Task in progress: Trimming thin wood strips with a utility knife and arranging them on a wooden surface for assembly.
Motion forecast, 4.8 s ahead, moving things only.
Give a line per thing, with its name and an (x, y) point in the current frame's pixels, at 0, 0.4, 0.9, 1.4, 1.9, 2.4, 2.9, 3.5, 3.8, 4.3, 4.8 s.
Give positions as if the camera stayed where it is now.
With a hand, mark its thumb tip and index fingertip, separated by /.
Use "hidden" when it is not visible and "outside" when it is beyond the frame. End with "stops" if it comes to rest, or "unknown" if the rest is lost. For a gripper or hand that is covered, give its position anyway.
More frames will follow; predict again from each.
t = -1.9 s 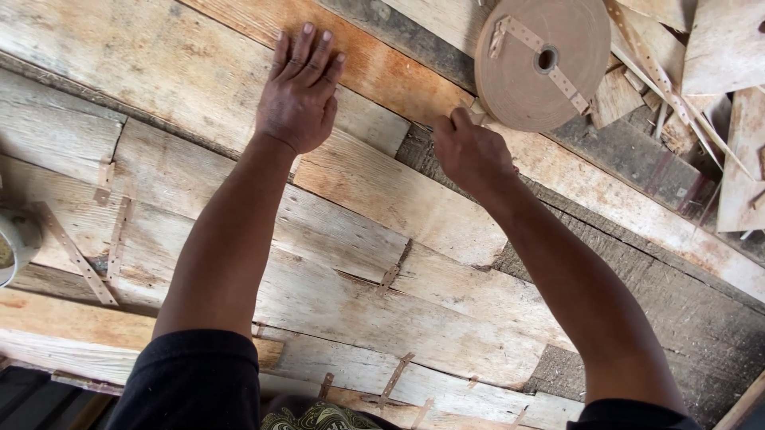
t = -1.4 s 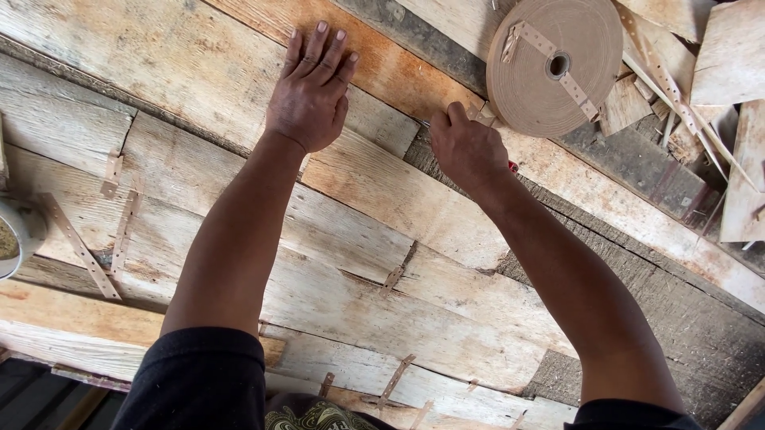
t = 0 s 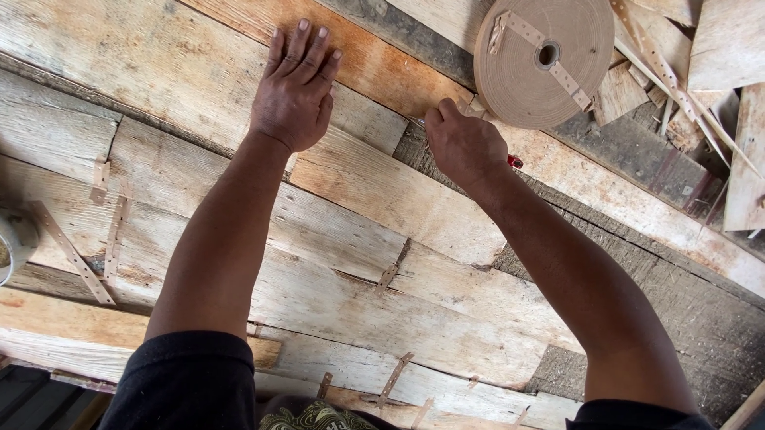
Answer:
red utility knife: (471, 142) (483, 150) (500, 153) (509, 163) (494, 165) (450, 139) (422, 159) (350, 225) (360, 240) (425, 216) (393, 164)
thin wood sliver: hidden hidden hidden hidden hidden hidden (402, 149) (323, 111) (326, 203) (288, 163) (290, 165)
left hand: (330, 87)/(344, 50) (329, 88)/(345, 50) (329, 88)/(344, 51) (329, 89)/(345, 51) (331, 88)/(344, 48) (328, 89)/(342, 49) (328, 88)/(340, 50) (325, 82)/(338, 47) (329, 84)/(338, 48) (334, 91)/(343, 61) (325, 88)/(339, 68)
right hand: (436, 131)/(441, 122) (446, 140)/(454, 126) (463, 146)/(466, 133) (467, 155)/(468, 130) (454, 148)/(463, 145) (444, 140)/(455, 142) (410, 168)/(419, 177) (333, 226)/(340, 228) (344, 240)/(343, 236) (412, 199)/(430, 197) (380, 146)/(383, 153)

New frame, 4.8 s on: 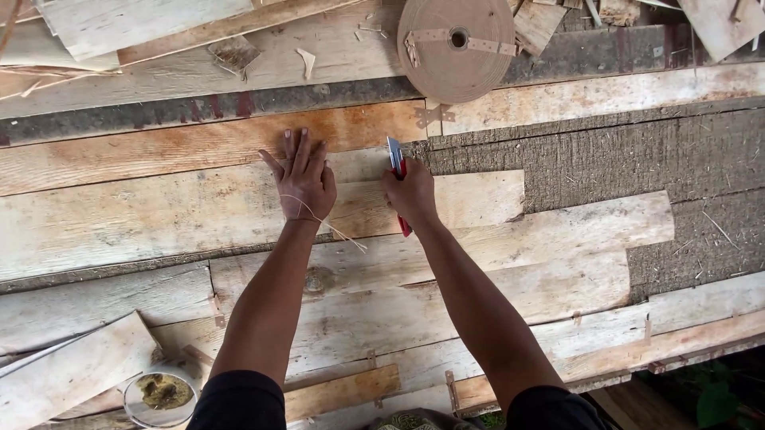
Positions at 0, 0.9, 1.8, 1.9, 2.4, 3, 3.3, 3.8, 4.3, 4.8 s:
red utility knife: (400, 183) (522, 216) (578, 171) (580, 169) (575, 165) (612, 174) (591, 176) (594, 164) (476, 297) (345, 377)
short pale wood strip: (428, 203) (425, 203) (490, 158) (493, 157) (487, 154) (497, 153) (485, 153) stops
thin wood sliver: (331, 227) (335, 250) (350, 262) (352, 263) (359, 268) stops
left hand: (325, 161)/(326, 143) (328, 193)/(326, 183) (400, 175)/(397, 161) (409, 175)/(403, 163) (414, 177)/(407, 164) (452, 181)/(438, 149) (471, 181)/(455, 145) (466, 183)/(450, 148) (348, 335)/(341, 328) (270, 378)/(256, 383)
right hand: (384, 176)/(389, 180) (512, 199)/(535, 189) (570, 154)/(587, 155) (569, 152)/(588, 148) (563, 152)/(586, 140) (614, 157)/(617, 153) (581, 160)/(589, 154) (579, 163)/(594, 151) (461, 302)/(470, 294) (334, 392)/(338, 378)

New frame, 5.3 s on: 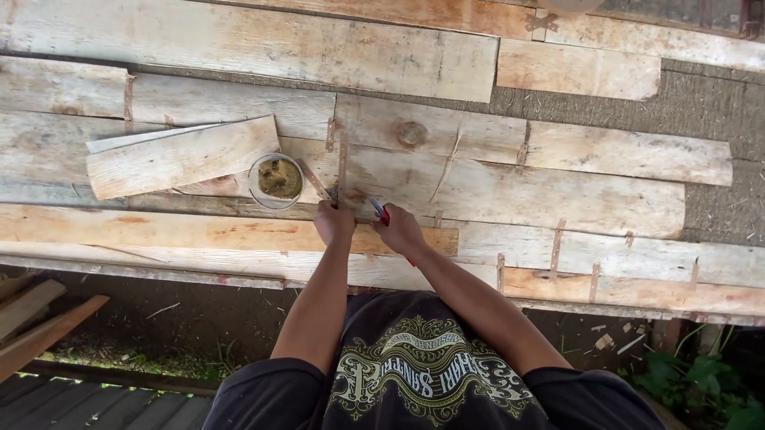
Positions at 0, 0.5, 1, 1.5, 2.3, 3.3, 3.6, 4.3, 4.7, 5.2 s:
red utility knife: (388, 225) (453, 188) (530, 269) (539, 302) (544, 114) (513, 80) (503, 81) (505, 77) (504, 87) (501, 104)
left hand: (339, 206)/(340, 208) (372, 216)/(371, 214) (450, 226)/(446, 222) (461, 226)/(459, 221) (492, 88)/(486, 58) (491, 66)/(499, 34) (494, 55)/(506, 26) (500, 46)/(508, 23) (500, 49)/(506, 27) (495, 57)/(502, 33)
right hand: (373, 223)/(382, 223) (449, 185)/(455, 188) (531, 252)/(530, 261) (556, 287)/(552, 295) (543, 90)/(539, 97) (512, 62)/(513, 70) (501, 60)/(503, 70) (502, 56)/(505, 64) (500, 67)/(504, 76) (501, 86)/(502, 95)

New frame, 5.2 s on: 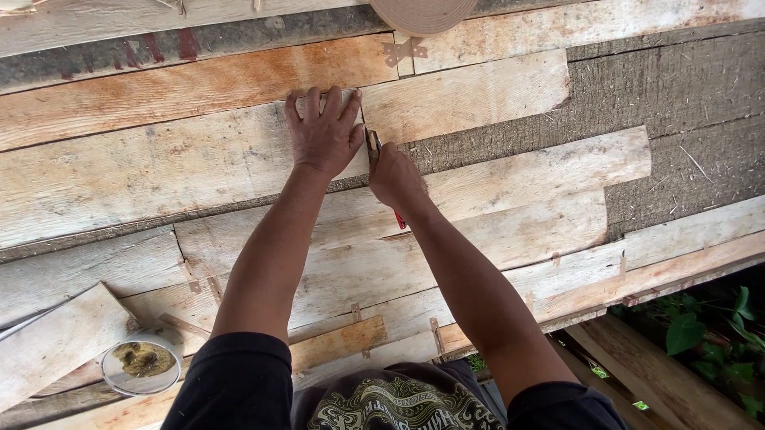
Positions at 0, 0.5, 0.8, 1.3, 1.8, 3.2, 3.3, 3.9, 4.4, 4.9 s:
red utility knife: (385, 177) (388, 176) (379, 144) (378, 140) (378, 139) (383, 180) (384, 183) (385, 196) (389, 180) (381, 147)
right hand: (377, 157)/(383, 161) (377, 154)/(383, 161) (368, 120)/(375, 126) (367, 118)/(375, 124) (364, 117)/(374, 122) (375, 161)/(382, 165) (376, 165)/(381, 168) (376, 182)/(382, 184) (376, 159)/(383, 166) (369, 126)/(378, 131)

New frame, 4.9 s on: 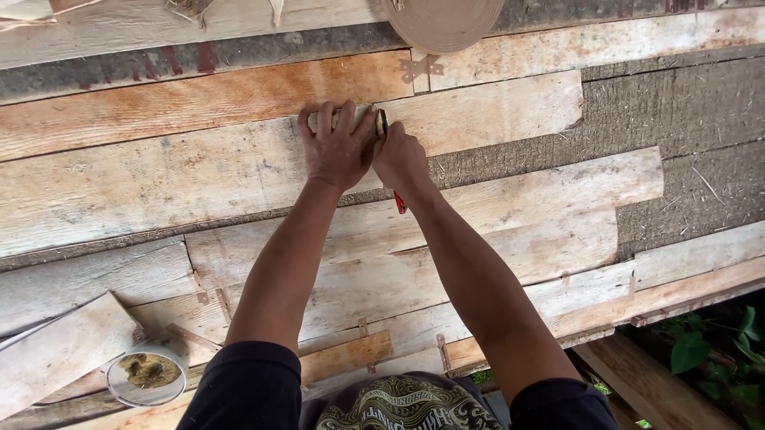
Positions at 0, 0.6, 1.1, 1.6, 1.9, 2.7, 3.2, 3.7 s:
right hand: (381, 140)/(390, 144) (379, 133)/(388, 140) (379, 132)/(388, 136) (378, 133)/(387, 137) (380, 131)/(388, 136) (380, 132)/(388, 134) (381, 144)/(389, 145) (381, 156)/(390, 161)

